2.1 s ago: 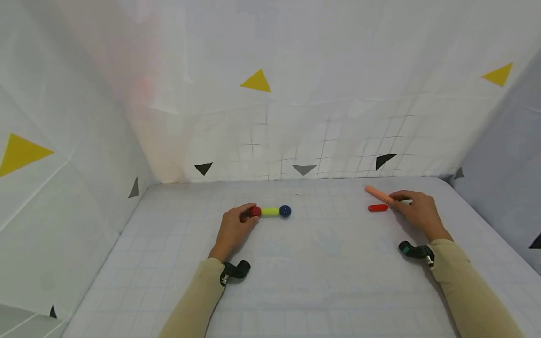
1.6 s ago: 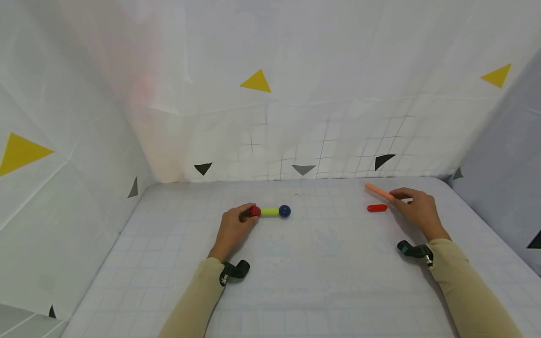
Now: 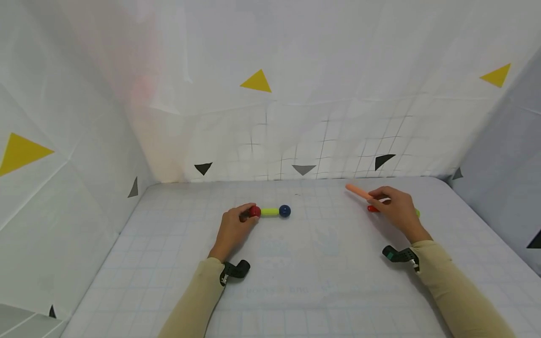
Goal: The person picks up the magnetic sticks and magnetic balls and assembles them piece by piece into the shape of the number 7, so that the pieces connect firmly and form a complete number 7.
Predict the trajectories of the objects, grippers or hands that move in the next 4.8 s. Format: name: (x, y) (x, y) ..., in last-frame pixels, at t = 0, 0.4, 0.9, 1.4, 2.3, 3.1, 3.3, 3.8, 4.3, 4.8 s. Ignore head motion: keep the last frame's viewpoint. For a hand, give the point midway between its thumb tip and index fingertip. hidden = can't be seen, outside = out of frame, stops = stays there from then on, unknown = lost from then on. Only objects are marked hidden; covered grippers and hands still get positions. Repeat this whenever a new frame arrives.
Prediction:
long orange magnetic stick: (360, 192) (356, 197) (353, 198) (353, 198) (354, 198) (352, 194) (351, 194) (345, 201) (337, 204) (331, 207)
right hand: (375, 198) (371, 205) (367, 204) (363, 197) (358, 199) (357, 194) (356, 194) (349, 200) (342, 202) (335, 206)

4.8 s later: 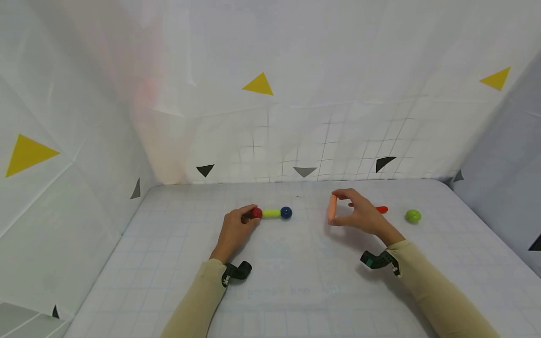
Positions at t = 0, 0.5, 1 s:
long orange magnetic stick: (332, 208) (323, 213) (313, 218)
right hand: (336, 207) (327, 212) (317, 218)

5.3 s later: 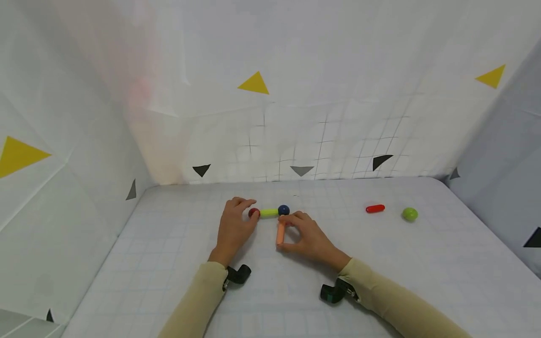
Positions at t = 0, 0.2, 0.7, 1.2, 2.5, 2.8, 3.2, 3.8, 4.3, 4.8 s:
left hand: (264, 208) (277, 219) (282, 224) (284, 226) stops
right hand: (284, 234) (284, 233) (284, 233) (285, 232) (286, 230) (287, 228) (293, 220) (320, 207) (342, 206) (359, 204)

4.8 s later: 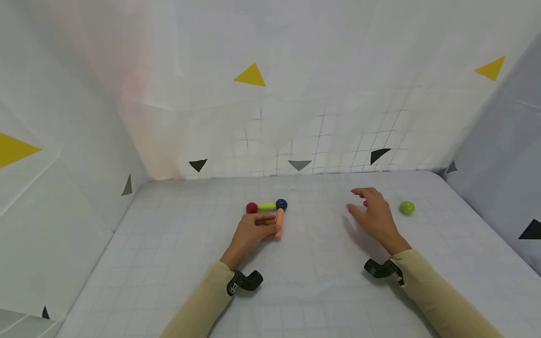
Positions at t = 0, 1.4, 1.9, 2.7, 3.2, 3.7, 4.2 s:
short red magnetic stick: (366, 204) (371, 203) (370, 203) (361, 201) (354, 202) (349, 203) (342, 203)
right hand: (357, 199) (374, 204) (376, 205) (368, 203) (361, 203) (357, 204) (349, 205)

